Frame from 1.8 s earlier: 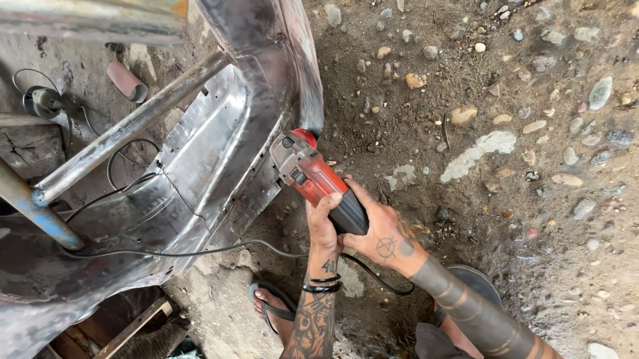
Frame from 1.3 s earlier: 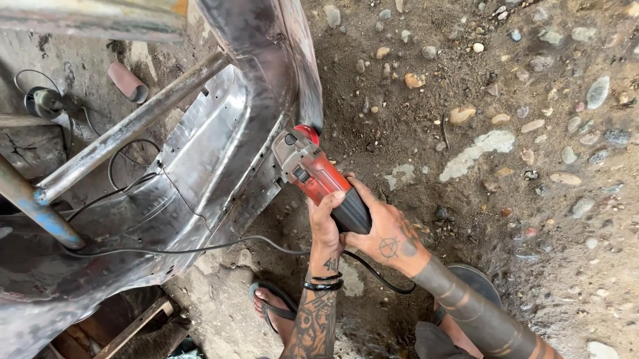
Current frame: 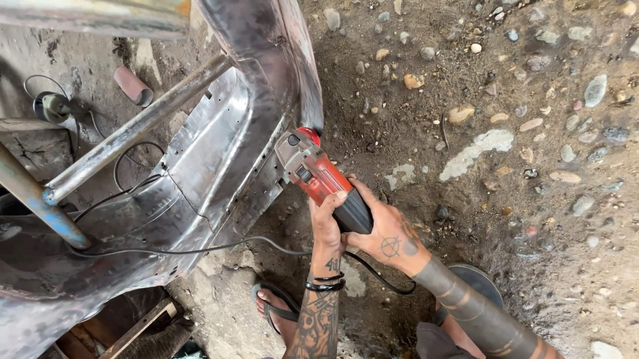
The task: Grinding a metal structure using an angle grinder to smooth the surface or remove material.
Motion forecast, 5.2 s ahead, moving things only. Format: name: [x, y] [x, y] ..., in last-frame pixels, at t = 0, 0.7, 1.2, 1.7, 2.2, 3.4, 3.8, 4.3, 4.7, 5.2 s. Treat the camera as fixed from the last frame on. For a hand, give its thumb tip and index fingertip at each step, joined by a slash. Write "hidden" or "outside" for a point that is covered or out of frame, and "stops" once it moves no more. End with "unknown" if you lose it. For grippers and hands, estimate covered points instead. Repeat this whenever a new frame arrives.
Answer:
red and black angle grinder: [323, 179] [320, 181] [317, 182] [290, 218] [259, 237] [297, 195] [275, 218] [259, 233] [249, 248] [259, 239]
left hand: [345, 193]/[334, 173] [340, 198]/[332, 177] [339, 202]/[327, 184] [310, 234]/[310, 209] [270, 250]/[276, 232] [286, 203]/[312, 181] [269, 225]/[288, 212] [257, 251]/[275, 221] [238, 265]/[263, 237] [256, 257]/[278, 231]
right hand: [345, 239]/[352, 183] [343, 241]/[352, 184] [338, 243]/[347, 190] [315, 268]/[315, 210] [283, 275]/[284, 225] [327, 251]/[324, 182] [296, 276]/[302, 221] [262, 294]/[270, 226] [263, 292]/[260, 229] [262, 285]/[266, 224]

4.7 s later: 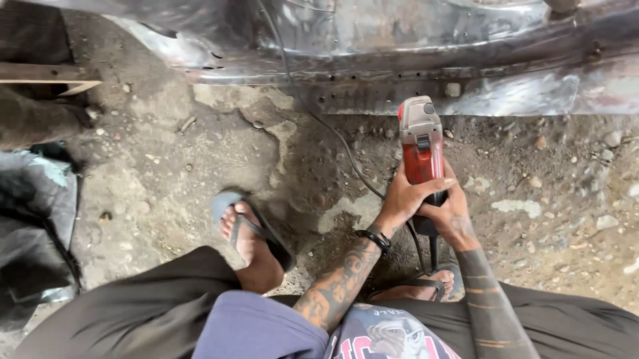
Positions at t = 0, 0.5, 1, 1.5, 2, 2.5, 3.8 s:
red and black angle grinder: [423, 162] [420, 158] [410, 154] stops
left hand: [458, 181]/[433, 163] [443, 179]/[427, 164] [428, 175]/[414, 161] [424, 181]/[411, 166] [420, 183]/[408, 166] stops
right hand: [403, 205]/[433, 153] [392, 195]/[426, 150] [391, 192]/[415, 155] [389, 196]/[413, 158] [387, 196]/[410, 160] stops

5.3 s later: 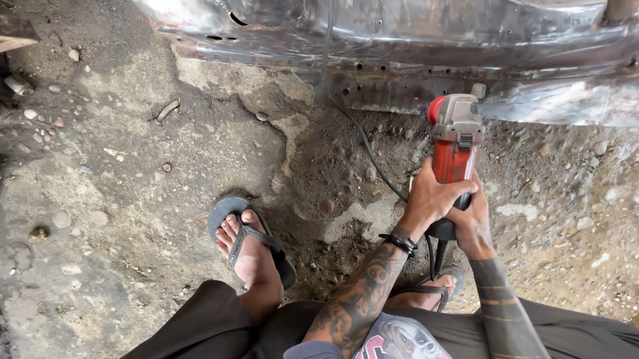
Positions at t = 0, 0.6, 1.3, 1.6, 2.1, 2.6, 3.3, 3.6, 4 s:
red and black angle grinder: [453, 162] [457, 155] stops
left hand: [477, 189]/[451, 171] [479, 183]/[452, 166] [482, 179]/[451, 161] stops
right hand: [432, 203]/[454, 163] [435, 195]/[453, 165] [431, 193]/[453, 155] [432, 192]/[455, 155] [433, 187]/[456, 150] [435, 189]/[456, 155] [428, 188]/[452, 145] [436, 188]/[460, 153] [431, 192]/[453, 155]

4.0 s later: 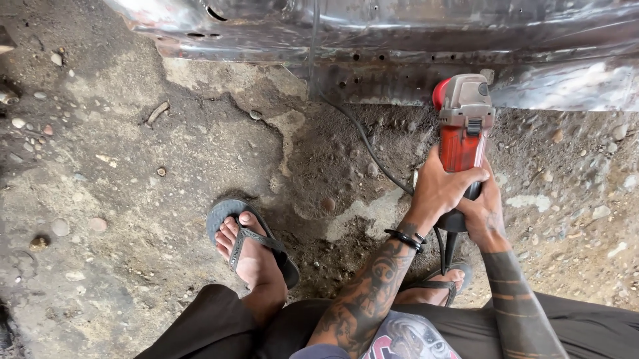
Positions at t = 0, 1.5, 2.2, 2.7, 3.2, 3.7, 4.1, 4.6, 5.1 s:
red and black angle grinder: [461, 147] [548, 168] [510, 190] [412, 175] [402, 166] [390, 160] [386, 162] [381, 161] [376, 161]
black power cord: [358, 128] [358, 128] [247, 187] [262, 148] stops
left hand: [491, 176]/[459, 156] [551, 161]/[492, 165] [278, 201]/[270, 188] [336, 187]/[315, 173] [366, 200]/[354, 189] [389, 198]/[396, 194] [392, 204]/[393, 190] [381, 207]/[381, 184] [377, 208]/[378, 182]
right hand: [436, 191]/[459, 151] [512, 216]/[534, 181] [474, 243]/[497, 195] [376, 228]/[412, 174] [370, 218]/[404, 171] [367, 213]/[391, 168] [367, 215]/[383, 173] [364, 214]/[378, 172] [357, 214]/[372, 171]

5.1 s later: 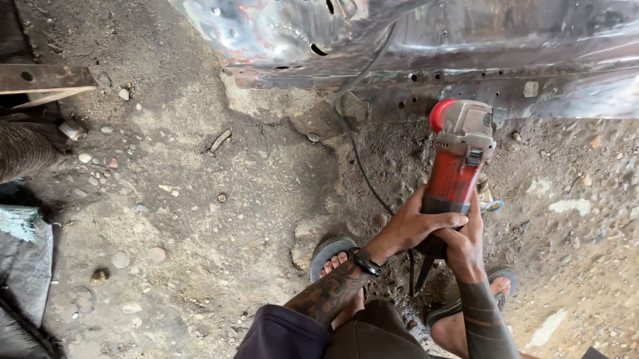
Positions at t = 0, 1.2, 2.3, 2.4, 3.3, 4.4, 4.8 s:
red and black angle grinder: [452, 175] [451, 178] [442, 177] stops
left hand: [469, 221]/[452, 194] [462, 226]/[448, 197] [459, 225]/[443, 197] [459, 228]/[443, 199] [459, 230]/[443, 202] [449, 221]/[436, 195] [453, 225]/[437, 198]
right hand: [433, 227]/[445, 184] [429, 229]/[440, 186] [426, 230]/[436, 187] [425, 231]/[435, 187] [424, 231]/[432, 187] stops

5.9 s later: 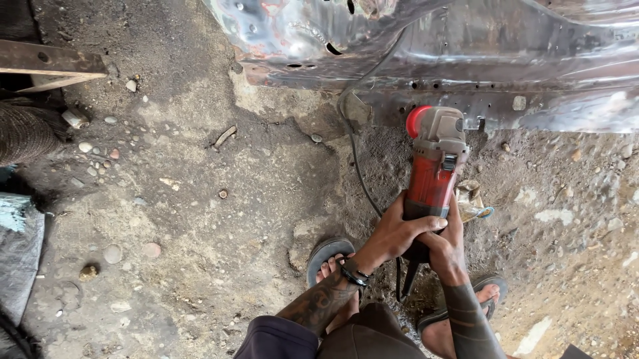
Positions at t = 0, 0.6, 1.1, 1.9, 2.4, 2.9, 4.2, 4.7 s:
red and black angle grinder: [432, 179] [430, 176] [431, 175] [440, 178] [444, 175] [443, 171] [450, 176] [453, 176]
left hand: [446, 226]/[429, 204] [447, 218]/[429, 199] [448, 218]/[430, 200] [457, 220]/[439, 199] [461, 216]/[440, 196] [460, 213]/[441, 195] [473, 216]/[451, 195] [474, 217]/[451, 197]
right hand: [418, 232]/[427, 184] [415, 229]/[424, 180] [418, 229]/[425, 182] [424, 229]/[432, 187] [424, 223]/[434, 180] [426, 219]/[435, 176] [433, 223]/[443, 177] [436, 224]/[444, 180]

